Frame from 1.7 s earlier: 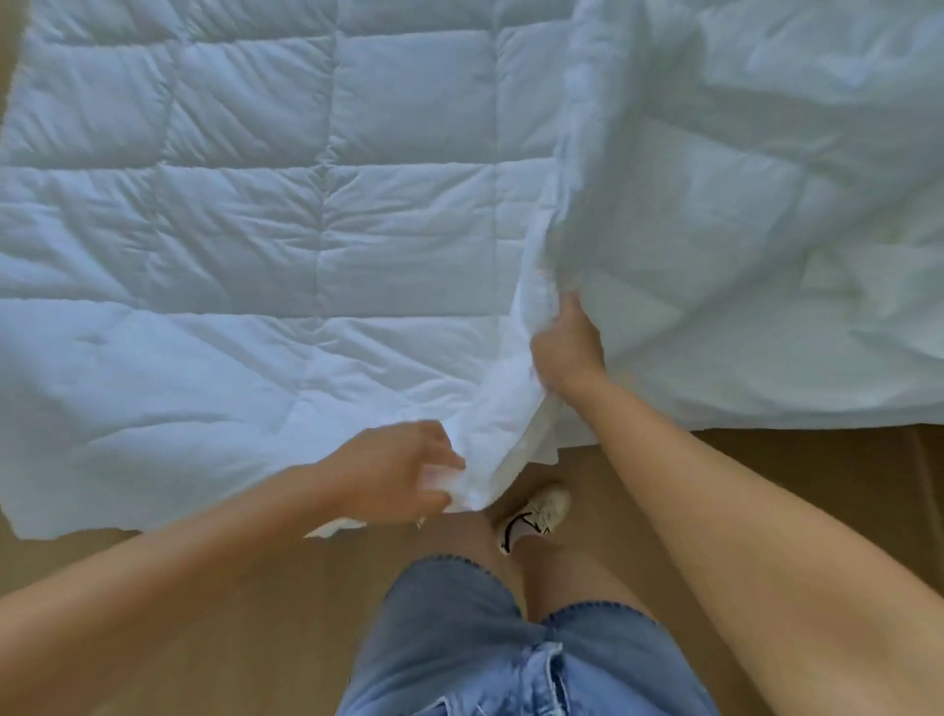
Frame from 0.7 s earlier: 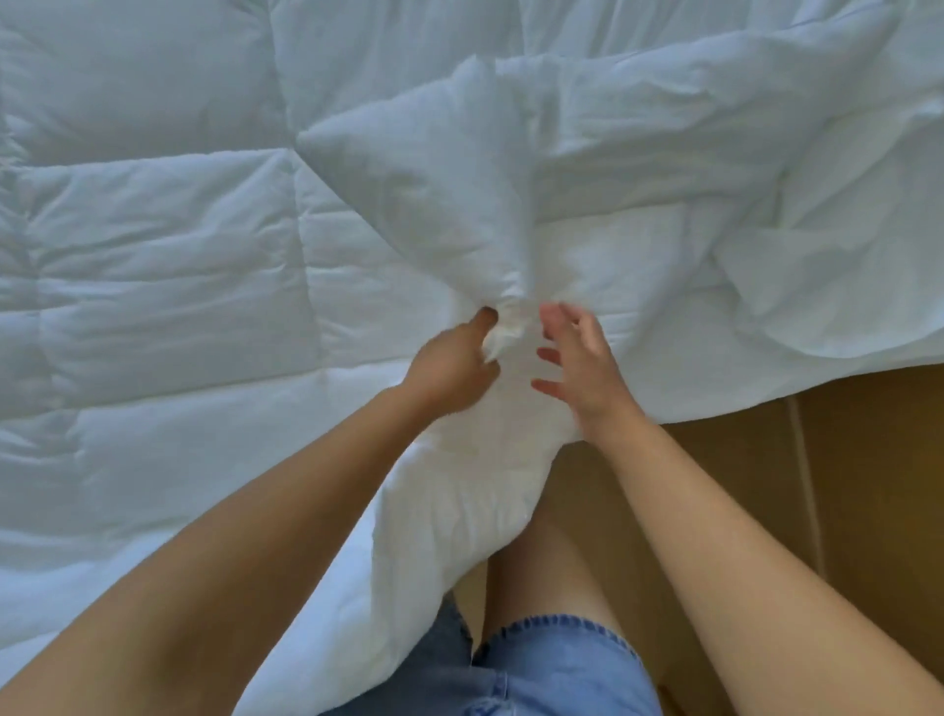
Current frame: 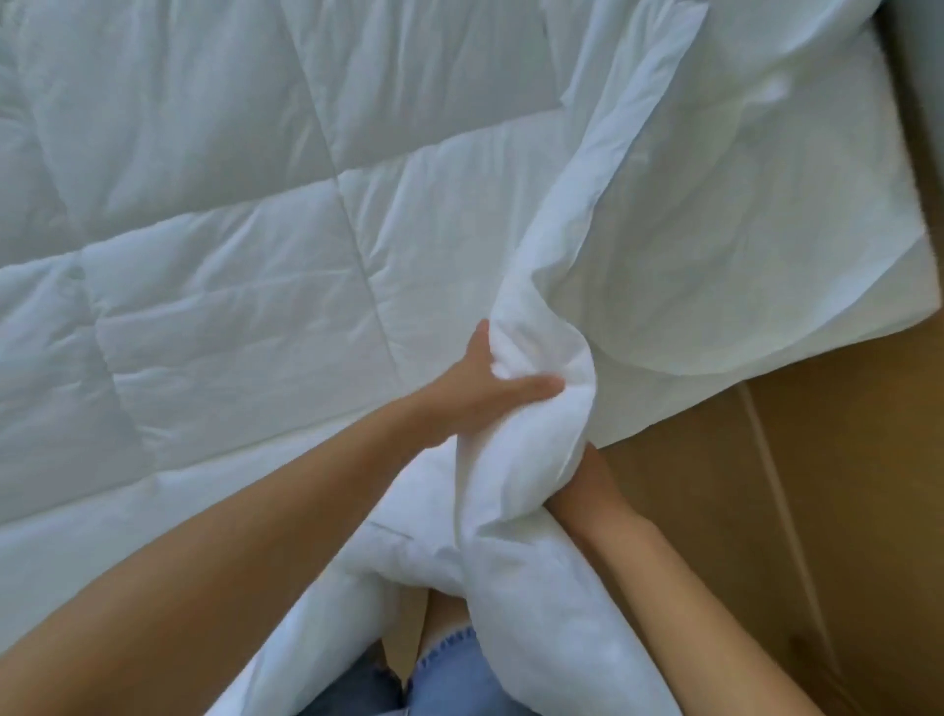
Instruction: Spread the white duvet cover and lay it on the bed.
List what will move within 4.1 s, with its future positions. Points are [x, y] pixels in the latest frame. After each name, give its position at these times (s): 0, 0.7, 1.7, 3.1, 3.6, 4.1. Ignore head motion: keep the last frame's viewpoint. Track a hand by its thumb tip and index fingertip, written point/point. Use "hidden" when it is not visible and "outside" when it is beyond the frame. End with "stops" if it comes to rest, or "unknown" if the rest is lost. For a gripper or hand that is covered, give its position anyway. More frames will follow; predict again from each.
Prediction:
white quilted duvet: [295, 192] outside outside [28, 331] stops
white duvet cover: [752, 192] hidden [353, 197] [494, 121] [505, 122] [584, 95]
left hand: [560, 383]/[499, 324] outside [60, 550]/[12, 470] [404, 405]/[416, 405] [541, 271]/[485, 294] [815, 324]/[807, 318]
right hand: [529, 462]/[520, 442] outside [177, 453]/[199, 437] [464, 360]/[468, 369] [625, 302]/[609, 299] [800, 253]/[802, 240]

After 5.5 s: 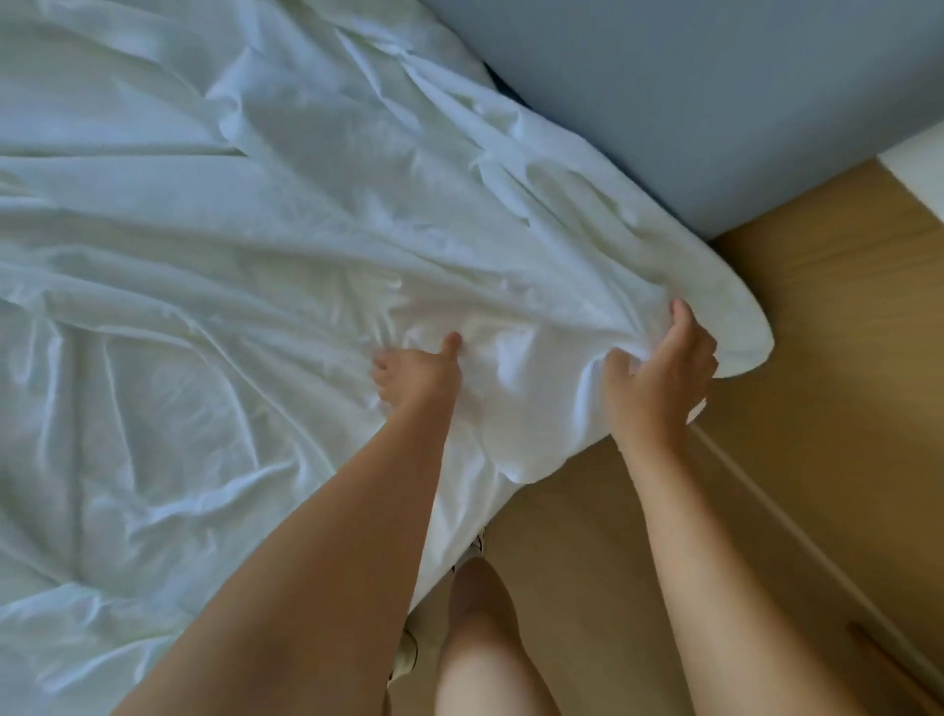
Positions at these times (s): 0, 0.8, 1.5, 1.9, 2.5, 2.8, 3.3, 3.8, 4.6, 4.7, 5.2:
white duvet cover: [325, 251] [181, 327] [237, 307] [78, 378] outside [59, 427] [196, 378] outside outside outside outside
left hand: [449, 333]/[388, 364] [401, 430]/[442, 407] [301, 416]/[314, 408] outside [70, 696]/[70, 650] [274, 692]/[298, 609] [162, 625]/[62, 625] outside outside outside outside
right hand: [619, 353]/[676, 298] [366, 389]/[377, 384] [469, 339]/[502, 260] [152, 646]/[145, 613] [106, 704]/outside [280, 542]/[275, 539] [284, 576]/[270, 509] outside outside outside outside

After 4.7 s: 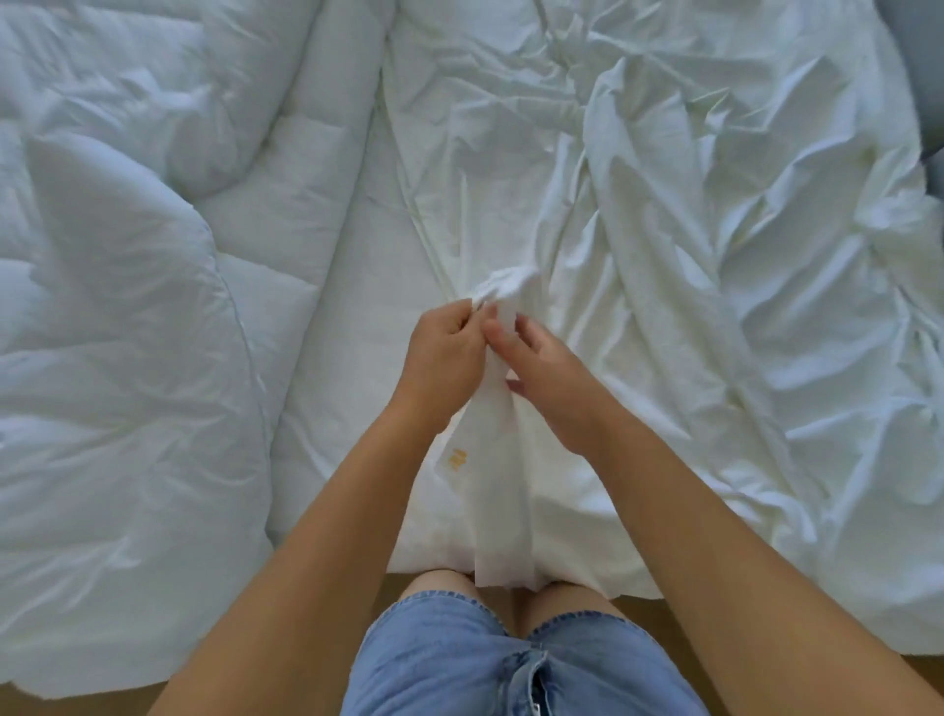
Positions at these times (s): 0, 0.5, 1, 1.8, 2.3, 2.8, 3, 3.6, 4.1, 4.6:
white duvet cover: [671, 273] [686, 281] [674, 286] [690, 300] [687, 291] [679, 288] [677, 292] [680, 286] [688, 282] [688, 283]
left hand: [485, 297]/[501, 329] [519, 441]/[529, 445] [499, 434]/[520, 459] [513, 410]/[514, 402] [457, 401]/[463, 379] [467, 324]/[483, 341] [468, 359]/[482, 355] [504, 408]/[456, 400] [484, 295]/[509, 288] [497, 364]/[503, 364]
right hand: [484, 314]/[472, 318] [515, 406]/[515, 435] [553, 483]/[552, 489] [519, 384]/[524, 408] [514, 377]/[508, 396] [493, 404]/[496, 362] [479, 371]/[499, 347] [513, 308]/[505, 312] [536, 272]/[537, 298] [531, 232]/[517, 253]

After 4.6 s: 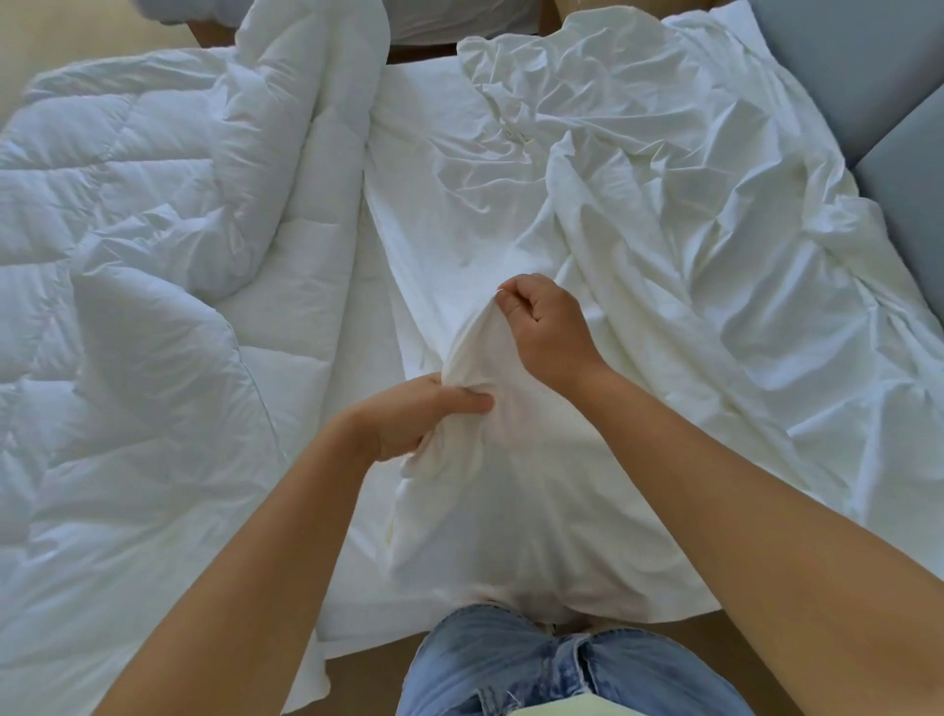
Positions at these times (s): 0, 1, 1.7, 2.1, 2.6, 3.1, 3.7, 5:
white duvet cover: [642, 310] [658, 307] [666, 313] [673, 312] [670, 311] [664, 315] [662, 321] [638, 306]
left hand: [494, 403]/[500, 403] [537, 457]/[503, 453] [555, 402]/[554, 404] [541, 344]/[567, 388] [509, 328]/[526, 358] [517, 401]/[513, 400] [512, 454]/[507, 433] [436, 391]/[454, 376]
right hand: [505, 289]/[497, 307] [584, 339]/[578, 348] [561, 317]/[567, 337] [544, 311]/[549, 329] [538, 431]/[537, 407] [529, 425]/[520, 410] [522, 382]/[548, 407] [485, 408]/[490, 405]

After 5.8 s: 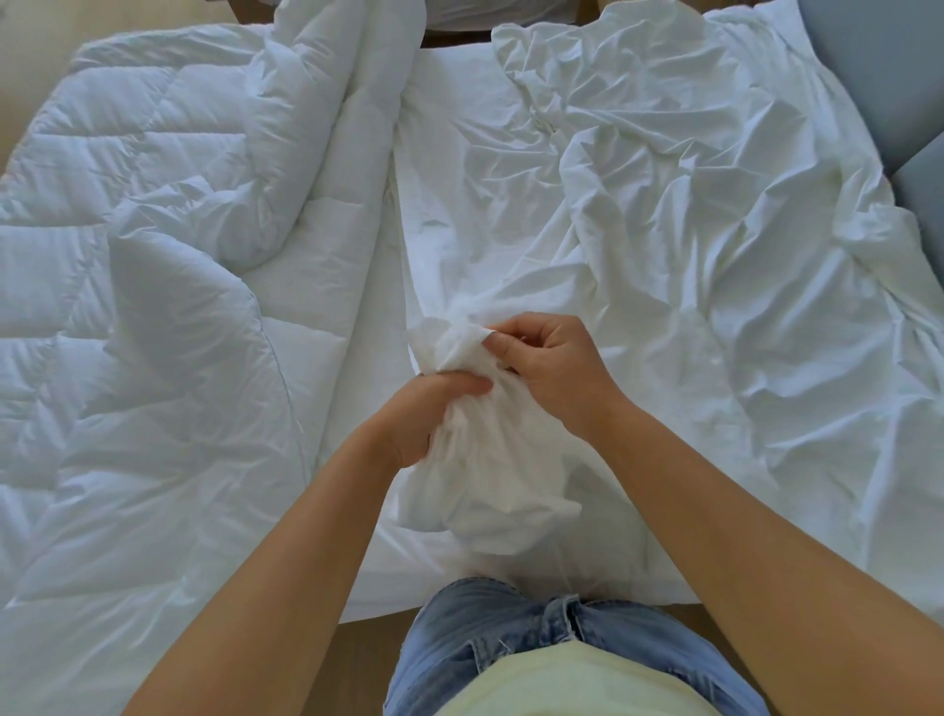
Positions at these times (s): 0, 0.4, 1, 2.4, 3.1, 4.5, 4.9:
white duvet cover: [649, 295] [656, 296] [657, 296] [668, 302] [668, 298] [660, 295] [676, 300]
left hand: [491, 386]/[508, 366] [507, 401]/[523, 393] [502, 437]/[526, 426] [477, 349]/[508, 362] [543, 392]/[562, 344] [512, 360]/[529, 370] [547, 434]/[548, 415]
right hand: [486, 336]/[476, 344] [484, 329]/[476, 341] [465, 338]/[458, 342] [504, 394]/[495, 390] [490, 312]/[505, 324] [531, 412]/[526, 393] [555, 337]/[554, 346]

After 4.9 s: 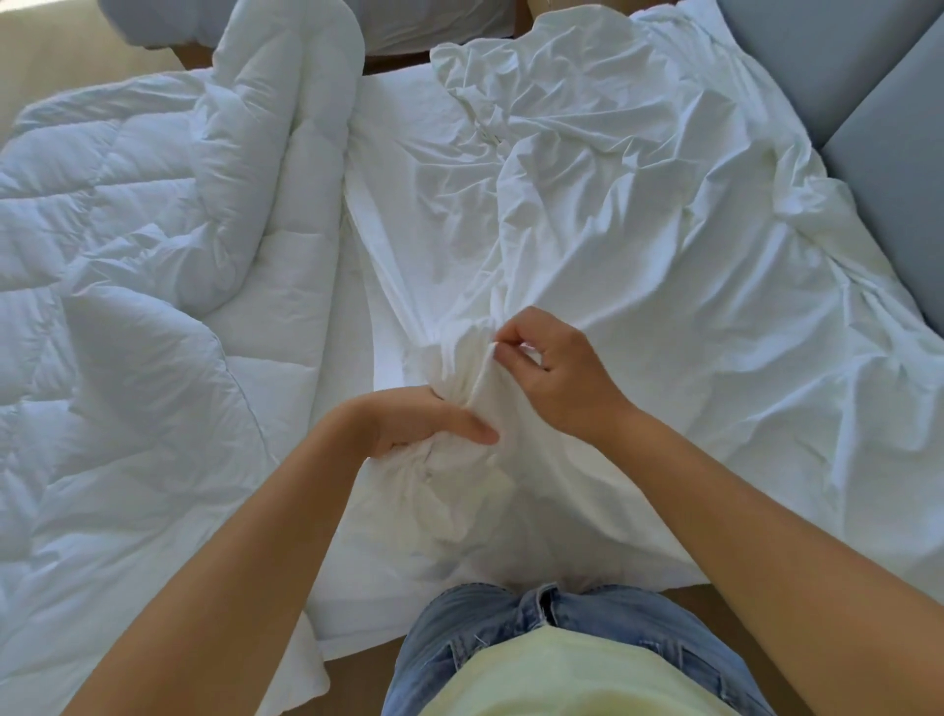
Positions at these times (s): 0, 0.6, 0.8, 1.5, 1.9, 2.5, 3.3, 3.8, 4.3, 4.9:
white duvet cover: [605, 295] [618, 284] [621, 287] [663, 283] [679, 270] [672, 267] [695, 306] [700, 302] [726, 305] [749, 304]
left hand: [499, 439]/[503, 420] [517, 368]/[523, 350] [500, 392]/[507, 377] [556, 353]/[559, 360] [560, 327]/[573, 318] [580, 380]/[581, 366] [629, 382]/[629, 381] [650, 400]/[651, 386] [696, 372]/[691, 359] [688, 368]/[688, 362]
right hand: [498, 344]/[498, 353] [463, 283]/[468, 295] [452, 298]/[457, 312] [605, 330]/[588, 330] [521, 248]/[503, 255] [584, 318]/[578, 299] [594, 326]/[576, 323] [622, 350]/[608, 336] [708, 352]/[694, 347] [645, 310]/[632, 319]

